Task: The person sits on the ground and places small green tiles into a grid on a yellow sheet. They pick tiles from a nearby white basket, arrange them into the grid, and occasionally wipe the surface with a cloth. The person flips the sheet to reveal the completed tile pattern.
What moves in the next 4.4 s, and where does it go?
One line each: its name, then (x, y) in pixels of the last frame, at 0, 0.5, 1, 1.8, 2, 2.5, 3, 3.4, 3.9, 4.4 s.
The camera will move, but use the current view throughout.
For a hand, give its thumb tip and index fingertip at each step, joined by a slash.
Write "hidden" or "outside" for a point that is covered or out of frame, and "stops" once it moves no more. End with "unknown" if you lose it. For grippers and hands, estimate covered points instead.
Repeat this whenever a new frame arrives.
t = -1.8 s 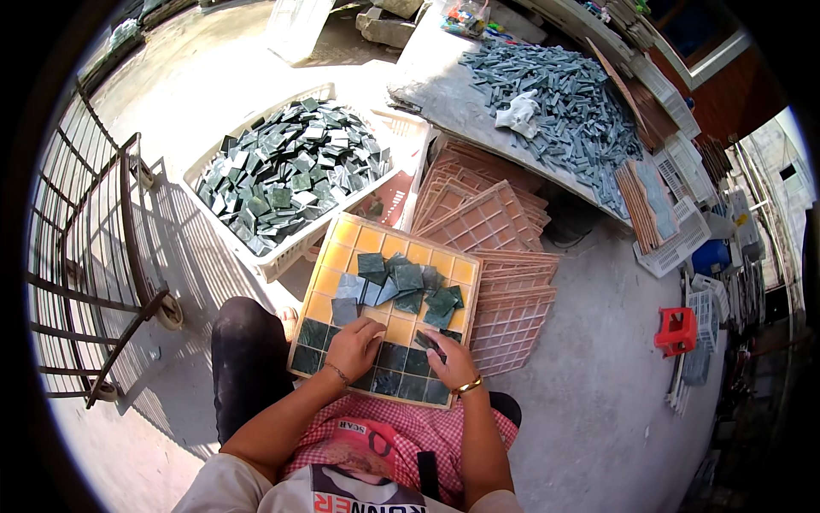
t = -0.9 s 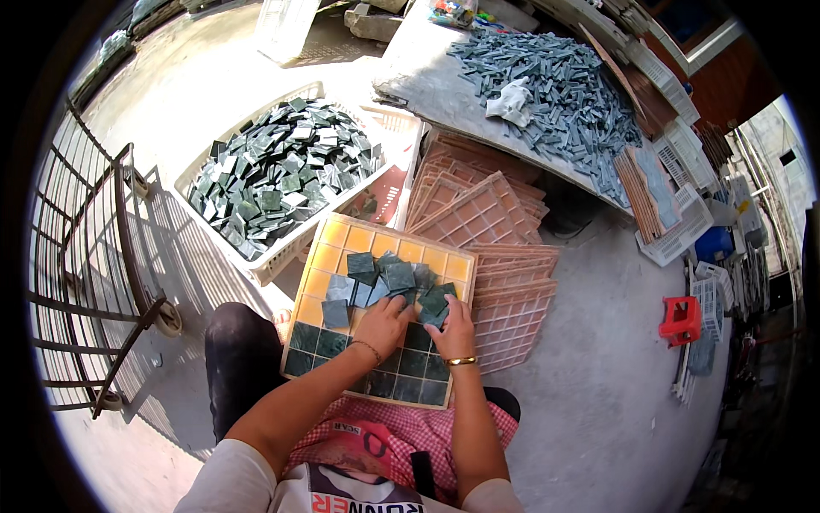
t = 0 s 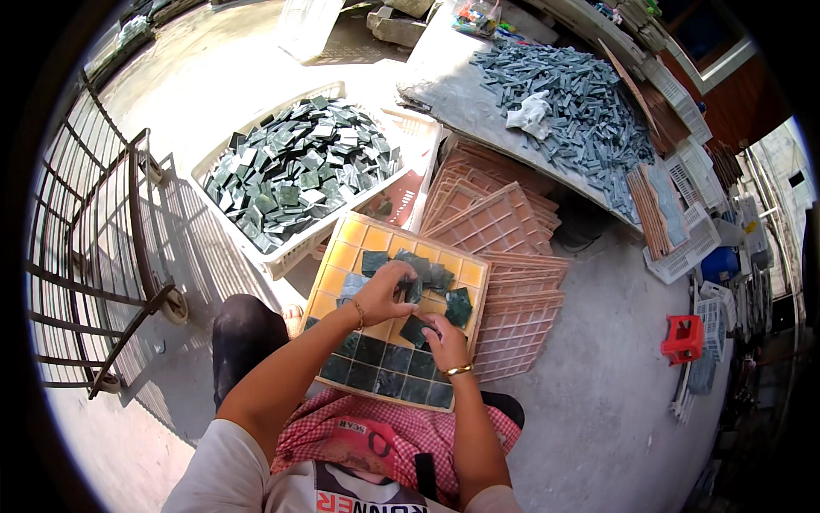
dark green square tile: (415, 331) (406, 333) (386, 331) hidden hidden hidden hidden hidden hidden hidden
dark green square tile: (407, 290) (376, 341) hidden hidden hidden hidden hidden hidden hidden hidden
grey-green square tile: (350, 310) (350, 310) (355, 313) (343, 308) (336, 306) (334, 306) (340, 310) (337, 306) (337, 306) hidden
dark green square tile: hidden hidden hidden hidden hidden (375, 291) (375, 291) (378, 295) (364, 289) (357, 282)
left hand: (408, 308)/(411, 280) (372, 356)/(385, 326) (363, 332)/(364, 295) (344, 325)/(345, 292) (338, 322)/(339, 287) (331, 320)/(338, 289) (334, 324)/(344, 297) (361, 339)/(370, 327) (367, 344)/(373, 331) (337, 307)/(338, 301)
right hand: (424, 330)/(423, 317) (414, 343)/(415, 318) (395, 348)/(399, 317) (375, 318)/(377, 284) (373, 310)/(376, 276) (372, 334)/(371, 305) (373, 327)/(375, 302) (386, 300)/(392, 285) (370, 291)/(373, 280) (364, 293)/(367, 271)

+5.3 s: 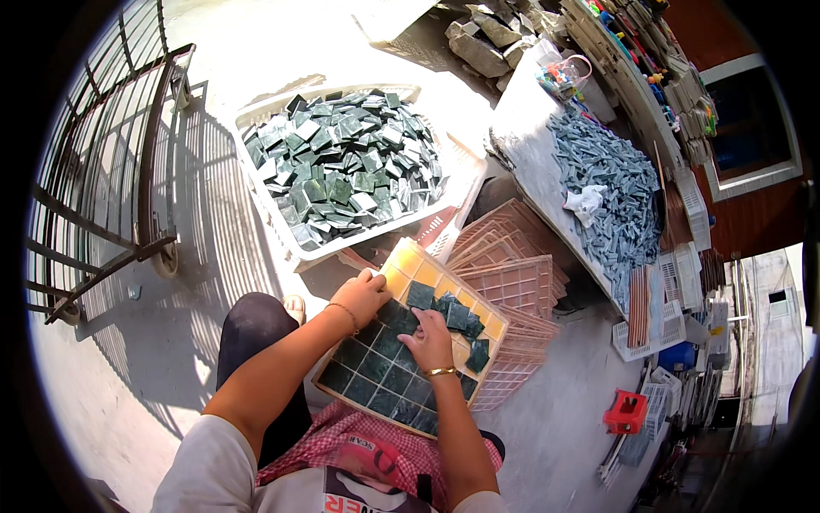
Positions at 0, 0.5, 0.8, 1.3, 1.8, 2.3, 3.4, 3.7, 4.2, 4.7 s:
dark green square tile: (420, 296) (420, 296) (420, 296) (420, 296) (420, 296) hidden (427, 305) (431, 299) (394, 285) (395, 284)
left hand: (374, 319)/(388, 298) (391, 333)/(406, 305) (389, 333)/(403, 310) (395, 338)/(403, 313) (402, 340)/(408, 317) (396, 291)/(405, 293) (390, 283)/(391, 281) (387, 280)/(387, 279) (380, 295)/(373, 281) (396, 302)/(381, 275)
right hand: (402, 339)/(414, 313) (419, 329)/(426, 294) (426, 320)/(432, 287) (431, 324)/(446, 306) (466, 321)/(436, 316) (411, 314)/(427, 292) (435, 309)/(447, 290) (426, 305)/(436, 292) (393, 306)/(403, 288) (400, 341)/(412, 315)

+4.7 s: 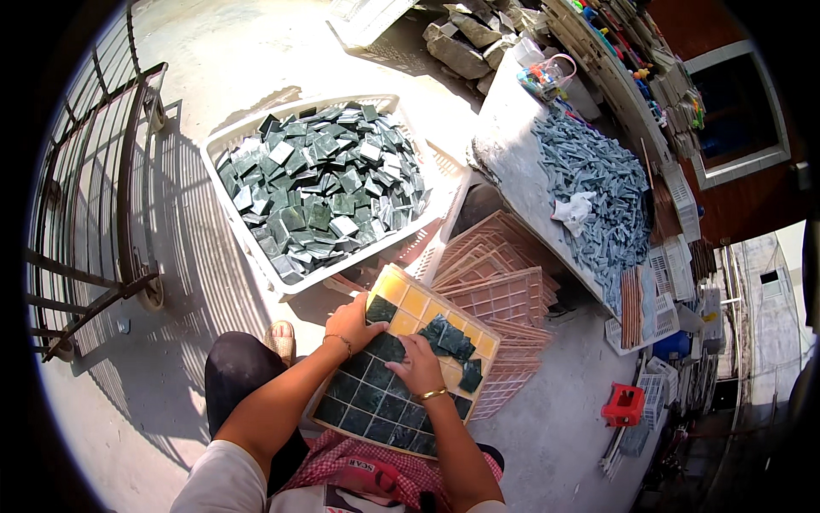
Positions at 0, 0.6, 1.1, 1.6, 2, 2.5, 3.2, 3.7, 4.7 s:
left hand: (383, 327)/(366, 300) (389, 353)/(402, 308) (392, 364)/(399, 341) (399, 368)/(413, 346) (407, 376)/(418, 351) (413, 375)/(422, 351) (403, 379)/(412, 359) (408, 371)/(419, 353) (399, 342)/(404, 331)
right hand: (390, 365)/(400, 338) (417, 363)/(430, 336) (416, 370)/(426, 343) (421, 372)/(420, 348) (432, 342)/(433, 322) (428, 344)/(445, 320) (406, 341)/(414, 317) (437, 359)/(441, 330) (432, 344)/(445, 322)

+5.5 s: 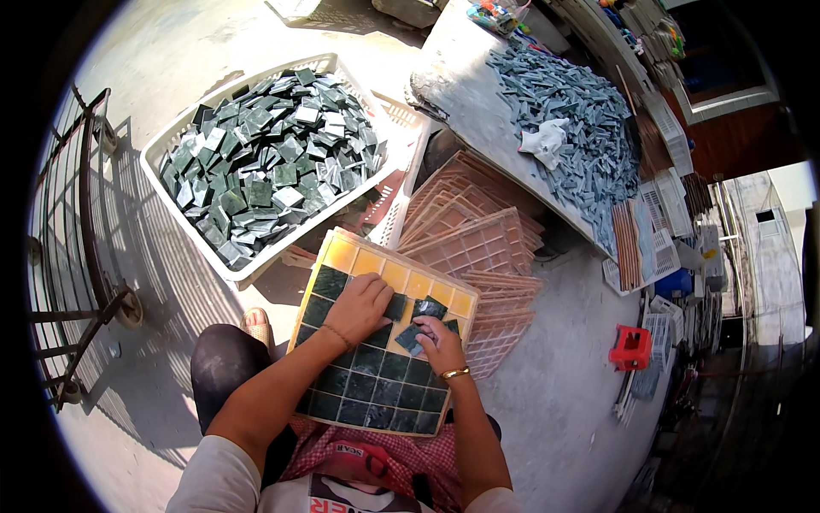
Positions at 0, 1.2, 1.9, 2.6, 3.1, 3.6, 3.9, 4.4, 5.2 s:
dark marbled square tile: (429, 309) (428, 313) (461, 314) (432, 281) (420, 284) stops
dark green square tile: (410, 337) hidden (430, 321) (430, 321) (430, 321) (430, 321) (424, 326) (419, 309) (410, 313)
left hand: (386, 322)/(390, 291) (383, 320)/(387, 300) (375, 311)/(387, 288) (385, 337)/(398, 313) (374, 311)/(383, 296) (375, 316)/(384, 297) (376, 315)/(383, 299) (374, 315)/(385, 298) (377, 322)/(390, 299)
right hand: (419, 336)/(418, 322) (426, 330)/(430, 305) (467, 318)/(464, 309) (441, 288)/(443, 275) (417, 292)/(430, 272) (407, 295)/(428, 272) (417, 336)/(431, 313) (413, 327)/(423, 299) (440, 320)/(445, 299)

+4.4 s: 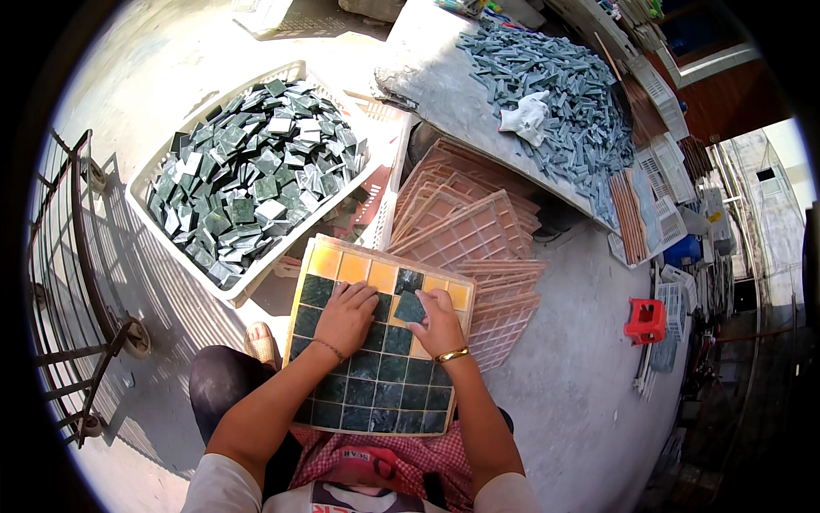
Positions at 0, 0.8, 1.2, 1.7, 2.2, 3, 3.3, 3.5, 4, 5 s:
left hand: (369, 317)/(378, 298) (373, 324)/(383, 299) (371, 370)/(383, 344) (389, 377)/(401, 356) (402, 353)/(409, 334) (405, 350)/(411, 339) (277, 270)/(275, 253) (244, 255)/(244, 229) (221, 225)/(220, 204) (355, 350)/(360, 342)
right hand: (411, 325)/(418, 296) (438, 316)/(441, 293) (434, 353)/(444, 324) (436, 326)/(436, 303) (443, 343)/(450, 316) (437, 352)/(441, 330) (437, 351)/(444, 329) (442, 341)/(449, 321) (462, 323)/(466, 310) (448, 305)/(444, 293)

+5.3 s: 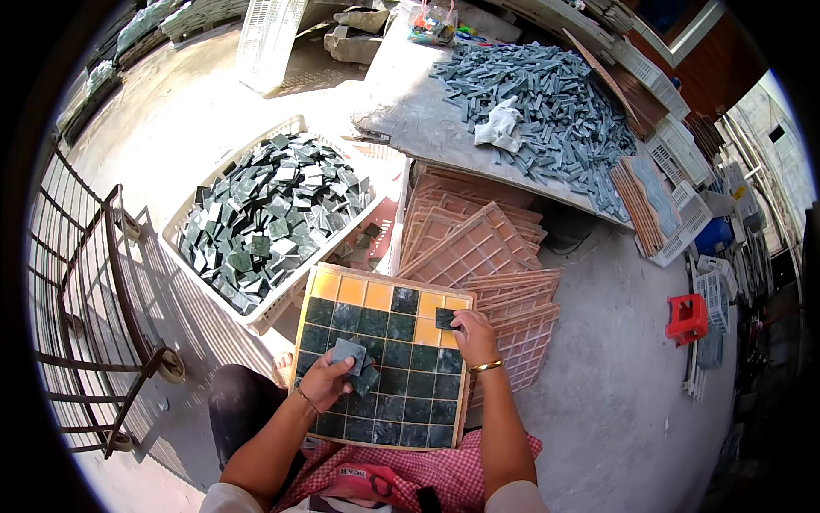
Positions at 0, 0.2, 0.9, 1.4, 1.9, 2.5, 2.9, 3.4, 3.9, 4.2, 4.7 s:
dark green square tile: (447, 319) (447, 323) (397, 364) (457, 333) (457, 335) (453, 332) (453, 332) (453, 332) (453, 332) (453, 332) hidden
light grey-green square tile: (348, 355) (351, 355) (367, 361) (380, 366) (385, 371) (392, 371) (421, 350) (389, 391) (382, 386) (380, 388) (364, 367)
dark green square tile: (364, 380) (368, 378) hidden hidden hidden (378, 358) (381, 359) (392, 368) (464, 307) (458, 306) (458, 309)
left hand: (351, 357)/(359, 352) (352, 356)/(361, 349) (366, 361)/(376, 349) (362, 357)/(385, 355) (370, 363)/(395, 360) (375, 366)/(387, 351) (364, 355)/(382, 346) (384, 376)/(397, 355) (383, 379)/(394, 364) (381, 380)/(392, 368) (350, 347)/(372, 338)
right hand: (457, 328)/(457, 315) (457, 338)/(459, 312) (405, 365)/(410, 344) (464, 334)/(466, 319) (459, 337)/(465, 320) (399, 387)/(399, 349) (438, 342)/(425, 350) (405, 366)/(409, 354) (474, 305)/(472, 295) (467, 302)/(463, 291) (431, 356)/(443, 336)

